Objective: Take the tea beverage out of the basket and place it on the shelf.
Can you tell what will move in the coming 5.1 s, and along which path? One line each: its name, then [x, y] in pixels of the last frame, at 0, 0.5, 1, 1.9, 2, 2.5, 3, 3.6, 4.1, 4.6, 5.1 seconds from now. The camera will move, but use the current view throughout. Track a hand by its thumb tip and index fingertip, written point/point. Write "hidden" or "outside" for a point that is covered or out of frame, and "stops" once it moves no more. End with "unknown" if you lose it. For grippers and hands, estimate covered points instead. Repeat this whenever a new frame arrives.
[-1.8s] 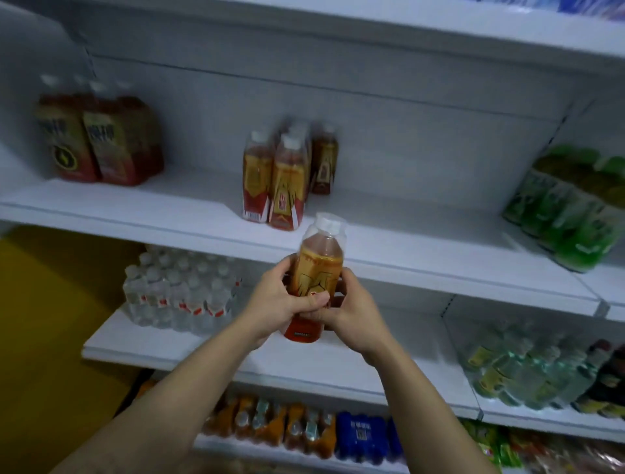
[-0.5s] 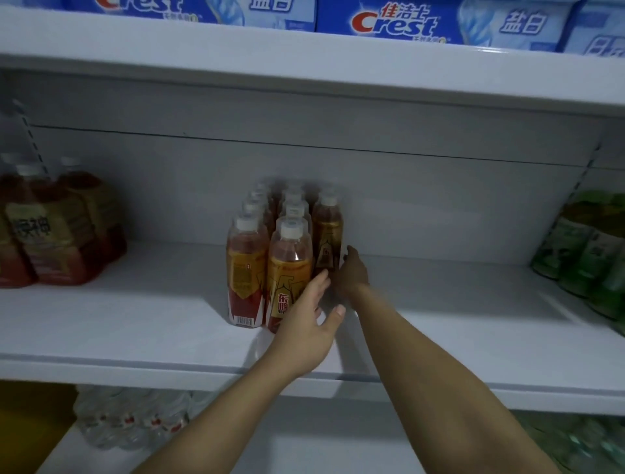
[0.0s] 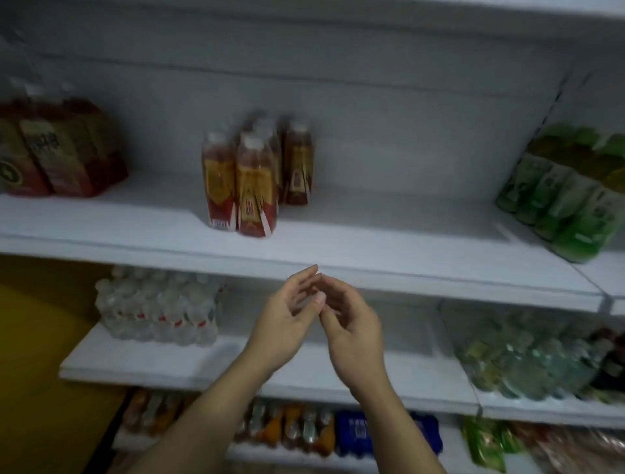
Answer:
gold and red drink bottle: hidden outside outside outside outside outside outside outside outside outside [307, 316]
left hand: [322, 305]/[322, 275] outside outside outside outside outside outside outside outside outside [328, 358]/[274, 337]
right hand: [321, 314]/[316, 287] outside outside outside outside outside outside outside [304, 473]/[313, 450] [270, 461]/[270, 417] [312, 340]/[315, 280]

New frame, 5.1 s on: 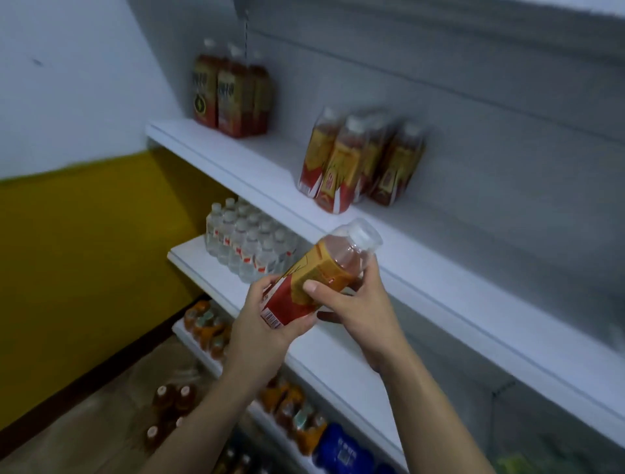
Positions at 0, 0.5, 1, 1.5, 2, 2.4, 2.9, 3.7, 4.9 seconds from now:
gold and red drink bottle: [317, 276] [413, 191] [400, 190] [388, 175] [385, 174] [390, 169] stops
left hand: [316, 317]/[284, 276] [409, 225]/[379, 195] [394, 228]/[388, 190] [389, 210]/[368, 184] [373, 211]/[363, 187] [378, 243]/[361, 216] [272, 399]/[258, 375] outside outside
right hand: [305, 288]/[337, 250] [399, 185]/[417, 173] [383, 215]/[396, 203] [375, 188]/[396, 177] [376, 207]/[404, 194] [419, 254]/[430, 228] [289, 401]/[290, 382] outside outside

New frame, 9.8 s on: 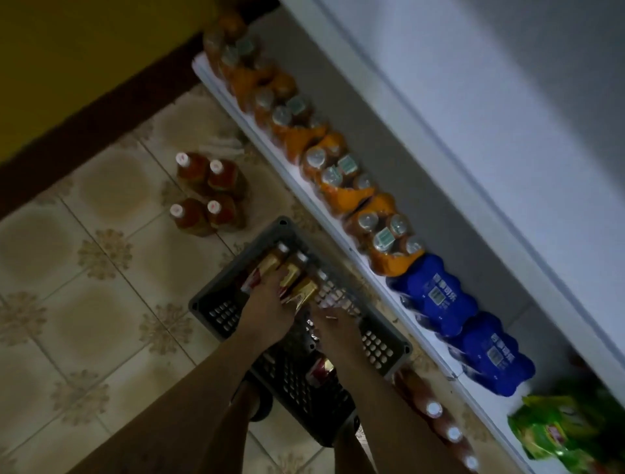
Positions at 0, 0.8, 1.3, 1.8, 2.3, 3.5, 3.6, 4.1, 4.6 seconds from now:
gold and red drink bottle: [304, 293] [302, 291] [299, 298] [300, 308] [318, 374] hidden hidden hidden hidden
left hand: [295, 297]/[290, 270] [288, 298]/[281, 278] [289, 317]/[284, 294] [278, 322]/[273, 299] [322, 426]/[291, 353] unknown
right hand: [306, 299]/[309, 314] [286, 282]/[298, 291] [287, 298]/[310, 307] [287, 298]/[297, 303] [298, 396]/[301, 353] unknown

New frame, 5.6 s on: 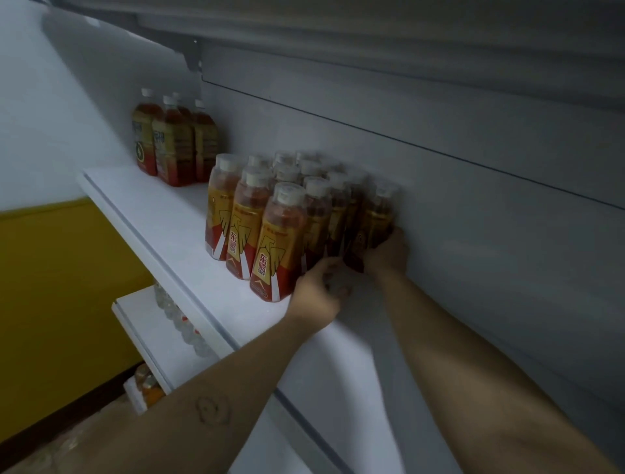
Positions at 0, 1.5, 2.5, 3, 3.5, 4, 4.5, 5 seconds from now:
left hand: [348, 289]/[341, 260] outside outside outside outside outside outside outside
right hand: [353, 244]/[385, 235] outside outside outside outside outside outside outside

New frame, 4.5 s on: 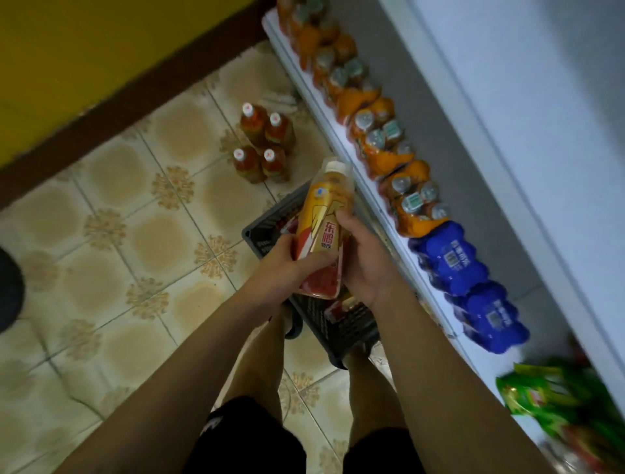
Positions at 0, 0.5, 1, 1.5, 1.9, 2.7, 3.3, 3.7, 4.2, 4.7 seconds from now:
gold and red drink bottle: [323, 230] [356, 221] outside hidden hidden hidden hidden hidden hidden hidden

